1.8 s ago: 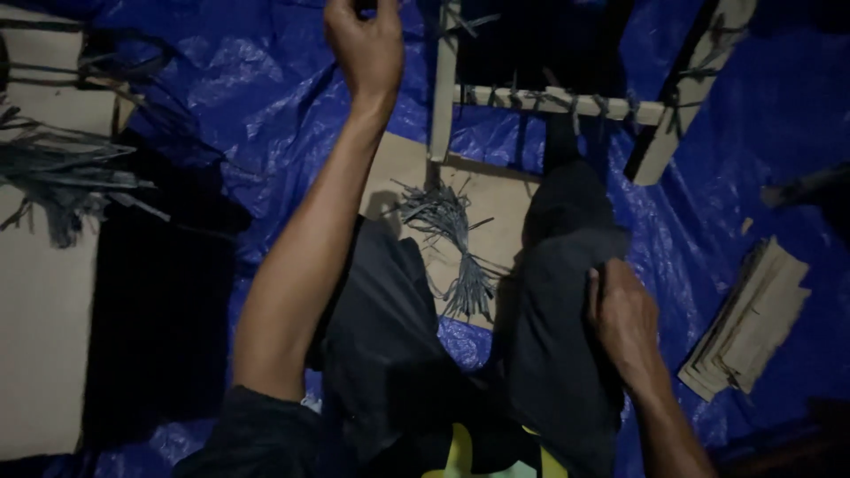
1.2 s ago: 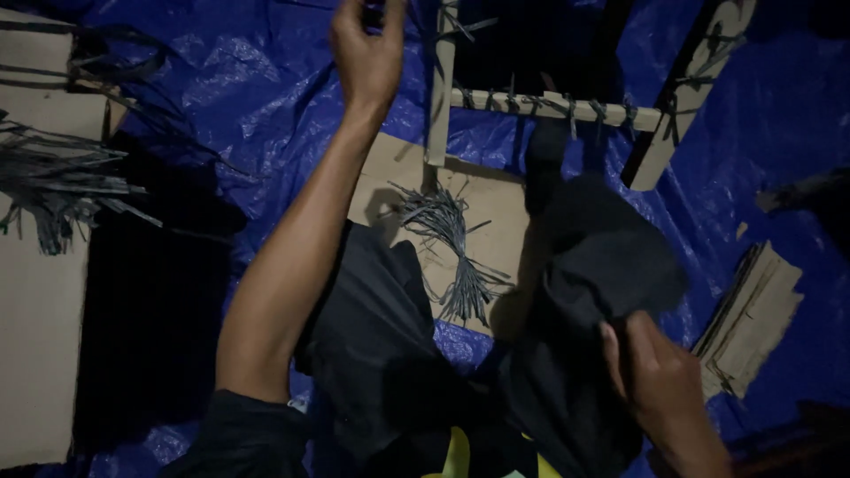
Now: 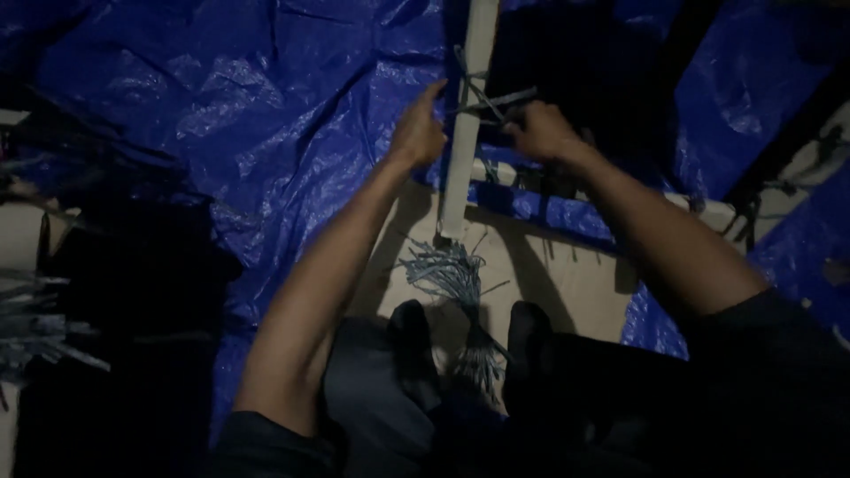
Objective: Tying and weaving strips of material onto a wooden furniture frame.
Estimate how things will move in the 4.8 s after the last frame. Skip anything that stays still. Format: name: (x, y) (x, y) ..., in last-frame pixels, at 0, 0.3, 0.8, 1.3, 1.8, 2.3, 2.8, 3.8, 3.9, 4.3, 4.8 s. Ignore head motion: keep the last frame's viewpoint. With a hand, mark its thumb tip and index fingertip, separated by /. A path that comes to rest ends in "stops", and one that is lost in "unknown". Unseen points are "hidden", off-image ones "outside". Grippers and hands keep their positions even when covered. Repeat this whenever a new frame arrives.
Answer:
grey plastic strip: (467, 110) (464, 110) (433, 101) (453, 137) (455, 126) (456, 124) (459, 116) (458, 109) stops
left hand: (436, 123)/(442, 83) (443, 119)/(445, 118) (410, 110)/(411, 111) (442, 158)/(441, 156) (442, 102)/(449, 99) (452, 110)/(454, 130) (435, 102)/(435, 113) (453, 107)/(455, 100) (453, 102)/(448, 99) (454, 104)/(448, 103) (448, 123)/(443, 120)
right hand: (509, 130)/(516, 124) (500, 127)/(493, 118) (494, 127)/(478, 120) (473, 120)/(472, 111) (470, 134)/(462, 129) (477, 128)/(474, 119) (496, 128)/(487, 117) (464, 108)/(473, 97) (468, 110)/(471, 93) (463, 119)/(462, 103) (465, 107)/(466, 99)

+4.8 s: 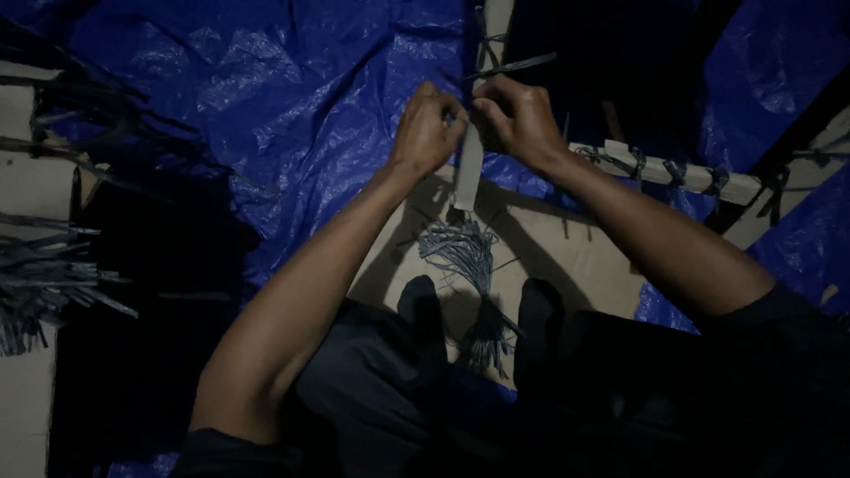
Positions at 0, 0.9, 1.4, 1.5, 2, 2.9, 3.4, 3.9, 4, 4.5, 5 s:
bundle of grey plastic strips: (481, 283) (481, 283) (481, 283) (481, 283) (481, 283) (481, 283) (481, 283) (481, 283) (481, 283) (466, 295) (466, 265)
grey plastic strip: (469, 102) (465, 114) (469, 110) (469, 110) (467, 116) (472, 117) (470, 118) (473, 127) stops
left hand: (463, 118)/(458, 114) (458, 117)/(466, 103) (468, 99)/(459, 108) (470, 93)/(461, 118) (463, 97)/(459, 99) (450, 90)/(446, 93) (444, 99)/(446, 114) (478, 286)/(464, 278) (502, 304)/(485, 296) (484, 296)/(468, 300) (470, 260)/(469, 250)
right hand: (481, 101)/(482, 93) (475, 112)/(472, 106) (492, 115)/(483, 96) (493, 111)/(484, 94) (480, 121)/(490, 112) (493, 128)/(503, 119) (494, 131)/(508, 114) (498, 121)/(513, 99) (499, 117)/(513, 93) (503, 137)/(510, 119) (521, 182)/(528, 159)

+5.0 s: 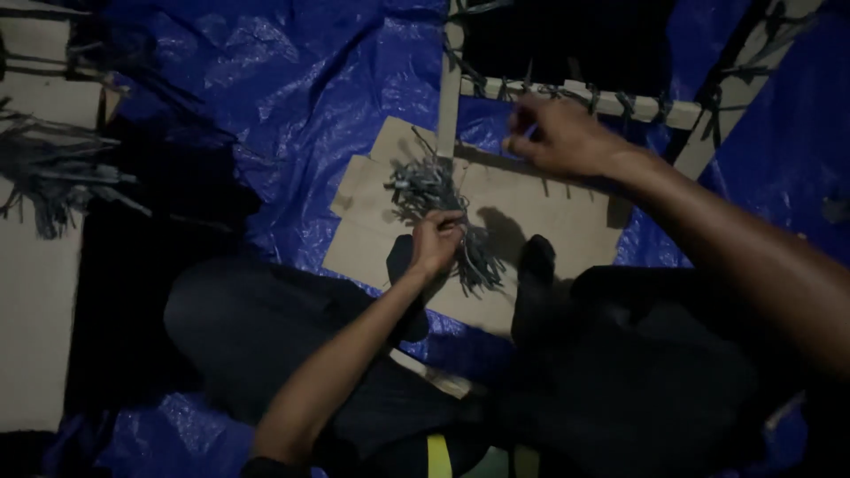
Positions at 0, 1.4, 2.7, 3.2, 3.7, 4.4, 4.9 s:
bundle of grey plastic strips: (449, 223) (505, 86) (475, 105) (482, 103) (487, 149) (449, 229) (449, 229)
grey plastic strip: hidden hidden outside outside outside (477, 57) (576, 21)
left hand: (458, 226)/(457, 216) outside/(412, 8) (435, 6)/(441, 24) outside outside (469, 26)/(465, 42) outside
right hand: (506, 139)/(513, 115) (487, 125)/(497, 96) (489, 150)/(499, 128) (495, 151)/(499, 135) (499, 182)/(502, 159) (479, 116)/(501, 58) (573, 25)/(557, 36)

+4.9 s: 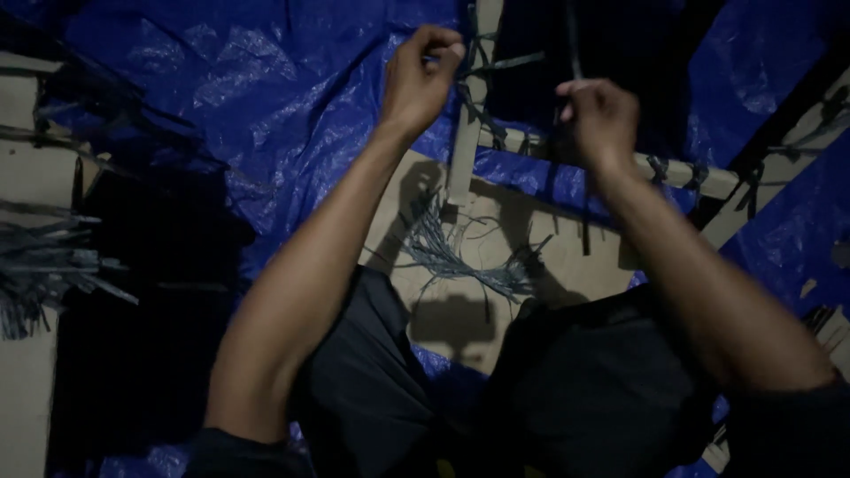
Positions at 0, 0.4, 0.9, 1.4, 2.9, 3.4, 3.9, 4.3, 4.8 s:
grey plastic strip: (578, 80) (505, 49) (495, 37) (463, 21) (478, 6) outside (483, 4) outside outside
left hand: (457, 51)/(455, 42) (444, 3)/(467, 18) outside/(468, 3) (453, 10)/(449, 1) (471, 6)/outside outside outside (486, 1)/outside outside
right hand: (575, 83)/(559, 91) (528, 43)/(525, 41) (506, 34)/(511, 28) (524, 14)/(511, 10) (496, 26)/outside (501, 23)/(502, 12) (535, 16)/(540, 11) outside (490, 14)/outside

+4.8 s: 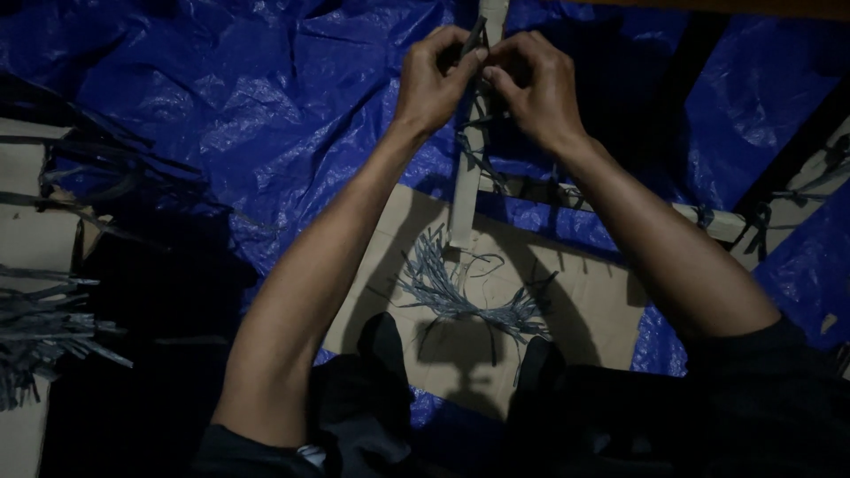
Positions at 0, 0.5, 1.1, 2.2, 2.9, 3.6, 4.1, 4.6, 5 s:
grey plastic strip: (478, 44) (478, 58) (479, 57) (502, 62) (495, 53) (488, 51) (482, 53) (486, 59) (483, 63)
left hand: (483, 50)/(478, 51) (463, 51)/(472, 37) (459, 50)/(454, 52) (508, 64)/(495, 54) (481, 57)/(482, 46) (484, 52)/(479, 43) (465, 48)/(436, 13) (481, 64)/(474, 57) (476, 74)/(474, 63)
right hand: (488, 72)/(496, 54) (492, 56)/(505, 54) (494, 55)/(505, 58) (504, 61)/(508, 52) (508, 40)/(505, 39) (495, 57)/(502, 47) (496, 56)/(498, 55) (495, 55)/(497, 52) (486, 54)/(495, 48)

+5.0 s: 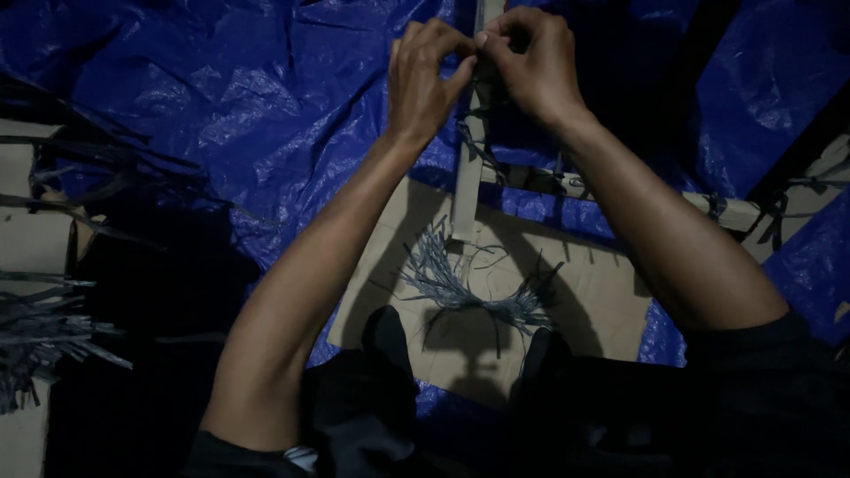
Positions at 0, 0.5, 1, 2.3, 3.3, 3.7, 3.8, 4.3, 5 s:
bundle of grey plastic strips: (474, 301) (474, 301) (474, 301) (484, 217) (535, 159) (527, 173) (521, 196) (483, 290) (484, 311)
grey plastic strip: (479, 46) (485, 43) hidden hidden hidden hidden hidden (499, 56) (499, 56)
grey plastic strip: hidden hidden hidden hidden (457, 83) (429, 97) (422, 110) (354, 143) (585, 157)
left hand: (473, 58)/(470, 46) (450, 45)/(443, 29) (387, 85)/(374, 80) (394, 117)/(391, 100) (450, 129)/(438, 146) (411, 84)/(411, 88) (377, 69)/(375, 69) (335, 55)/(335, 65) (495, 85)/(497, 77)
right hand: (483, 36)/(492, 29) (519, 29)/(525, 28) (464, 253)/(477, 244) (506, 231)/(502, 217) (563, 192)/(572, 172) (559, 208)/(564, 185) (551, 225)/(551, 210) (507, 278)/(504, 239) (584, 120)/(570, 125)

